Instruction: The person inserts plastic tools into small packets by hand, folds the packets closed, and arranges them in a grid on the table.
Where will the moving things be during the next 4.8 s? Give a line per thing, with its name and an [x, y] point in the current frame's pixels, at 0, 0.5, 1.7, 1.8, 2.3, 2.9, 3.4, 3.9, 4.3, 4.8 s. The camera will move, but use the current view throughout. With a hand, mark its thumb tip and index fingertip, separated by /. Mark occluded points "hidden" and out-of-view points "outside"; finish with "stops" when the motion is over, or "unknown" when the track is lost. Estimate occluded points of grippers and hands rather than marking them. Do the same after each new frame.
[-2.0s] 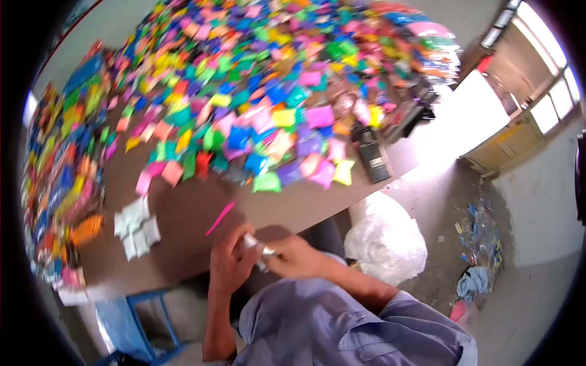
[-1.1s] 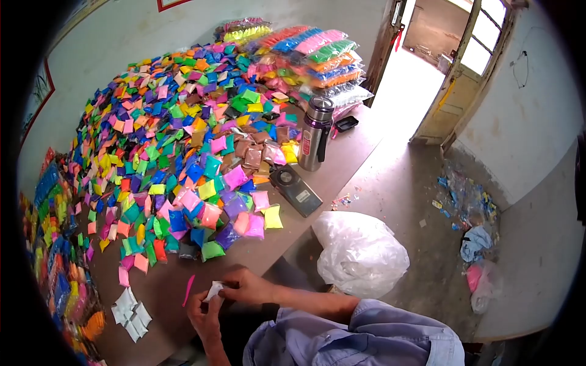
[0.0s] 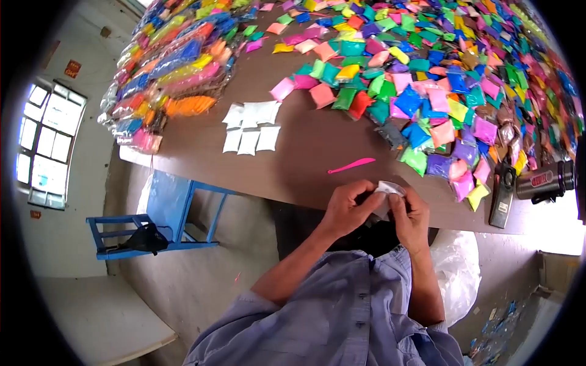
small white packet: [387, 192] [383, 193] [385, 196] [386, 197] [381, 200] [378, 208] [382, 200] [382, 190] [382, 186] [388, 181]
right hand: [391, 197]/[390, 196] [384, 200]/[393, 209] [391, 199]/[394, 202] [390, 199]/[392, 199] [389, 198]/[390, 197] [386, 198]/[386, 197] [387, 199]/[387, 195] [385, 195]/[382, 187] [390, 192]/[387, 180] [390, 192]/[386, 183]

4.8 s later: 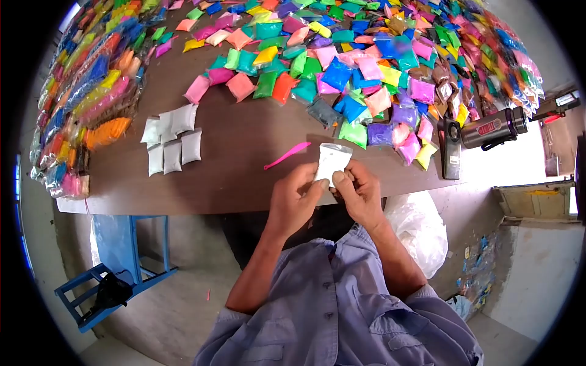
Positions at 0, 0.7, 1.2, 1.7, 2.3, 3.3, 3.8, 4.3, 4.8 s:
small white packet: [332, 163] [327, 164] [332, 181] [334, 185] [335, 180] [151, 161] stops
left hand: [325, 183]/[323, 168] [319, 183]/[319, 167] [328, 193]/[326, 180] [332, 185]/[329, 186] [328, 191]/[324, 188] [145, 160]/[148, 162] [146, 158]/[149, 163] [128, 175]/[134, 180] [229, 170]/[226, 167]
right hand: [338, 174]/[330, 165] [356, 171]/[343, 163] [343, 179]/[343, 180] [341, 181]/[337, 177] [350, 173]/[344, 173] [340, 172]/[337, 172] [340, 173]/[337, 171] [345, 172]/[339, 166] [345, 178]/[337, 170]

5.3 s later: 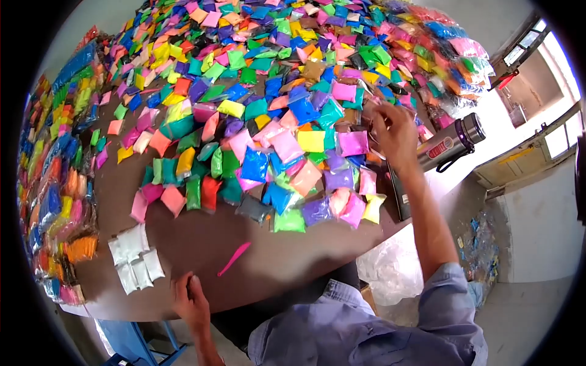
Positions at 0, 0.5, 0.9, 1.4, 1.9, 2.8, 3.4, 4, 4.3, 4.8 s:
small white packet: hidden hidden [372, 91] [269, 267] [261, 276] [263, 288] [261, 285] [264, 282] [268, 275] [269, 275]
left hand: [192, 278]/[190, 275] [190, 275]/[188, 275] [191, 278]/[189, 276] [269, 279]/[268, 276] [258, 288]/[261, 292] [247, 280]/[250, 281] [253, 281]/[256, 288] [258, 284]/[263, 292] [264, 284]/[264, 293] [269, 286]/[264, 290]
right hand: [375, 114]/[375, 109] [363, 82]/[368, 80] [387, 89]/[383, 93] [281, 264]/[278, 260] [264, 277]/[266, 278] [265, 285]/[274, 286] [264, 282]/[263, 277] [268, 280]/[261, 271] [271, 276]/[266, 266] [273, 269]/[266, 265]

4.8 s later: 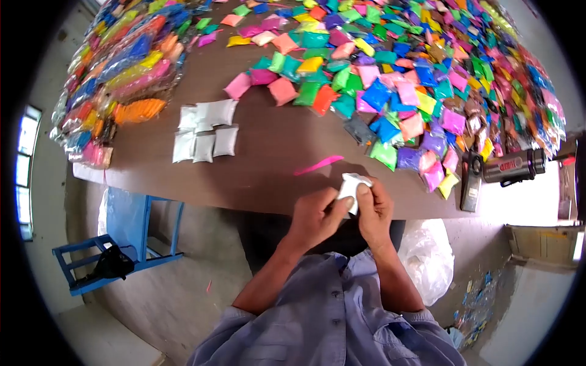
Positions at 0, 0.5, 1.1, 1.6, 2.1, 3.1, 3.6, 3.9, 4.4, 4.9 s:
small white packet: [353, 190] [347, 194] [344, 199] [342, 202] [340, 193] [344, 180] [347, 185] [339, 186] [349, 195] [345, 204]
left hand: [349, 201]/[337, 206] [340, 194]/[332, 197] [330, 193]/[327, 198] [333, 191]/[328, 198] [337, 188]/[332, 194] [340, 193]/[328, 203] [289, 208]/[293, 206] [245, 242]/[242, 241] [297, 256]/[293, 256] [261, 249]/[259, 247]
right hand: [361, 186]/[353, 181] [358, 187]/[349, 183] [356, 185]/[350, 182] [354, 187]/[346, 188] [350, 188]/[343, 184] [356, 179]/[346, 183] [357, 185]/[350, 179] [346, 182]/[345, 182] [355, 187]/[362, 184] [353, 204]/[356, 195]

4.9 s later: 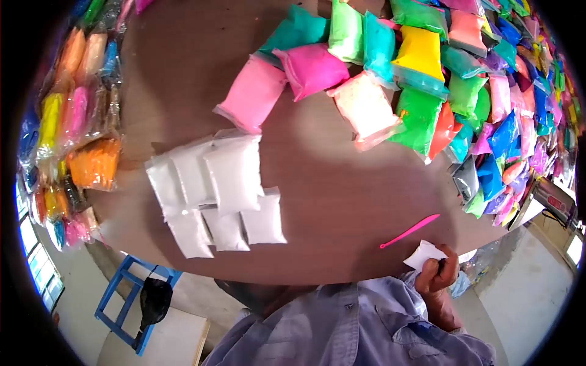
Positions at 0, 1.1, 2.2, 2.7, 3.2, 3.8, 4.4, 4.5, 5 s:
small white packet: [424, 256] [429, 250] [427, 283] [370, 303] [314, 303] [299, 283] [312, 291] [305, 290] [299, 293]
left hand: [306, 253]/[303, 248] [260, 236]/[255, 227] [351, 313]/[351, 297] [371, 303]/[364, 289] [318, 308]/[316, 287] [297, 288]/[295, 276] [303, 310]/[301, 297] [299, 298]/[297, 288] [294, 290]/[291, 288]
right hand: [433, 260]/[436, 245] [437, 254]/[440, 244] [435, 285]/[436, 271] [388, 304]/[385, 289] [337, 305]/[324, 296] [312, 292]/[304, 274] [323, 288]/[311, 271] [316, 289]/[309, 277] [314, 287]/[311, 280]

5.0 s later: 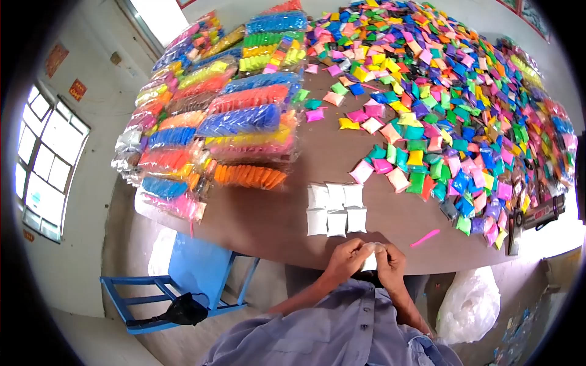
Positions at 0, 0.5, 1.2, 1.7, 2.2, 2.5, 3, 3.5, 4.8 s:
left hand: [370, 246]/[366, 255] [379, 248]/[376, 252] [376, 253]/[376, 253] [372, 249]/[372, 254] [372, 246]/[369, 255] [370, 247]/[368, 256] [368, 246]/[366, 253] [375, 252]/[377, 248] [370, 251]/[368, 253]

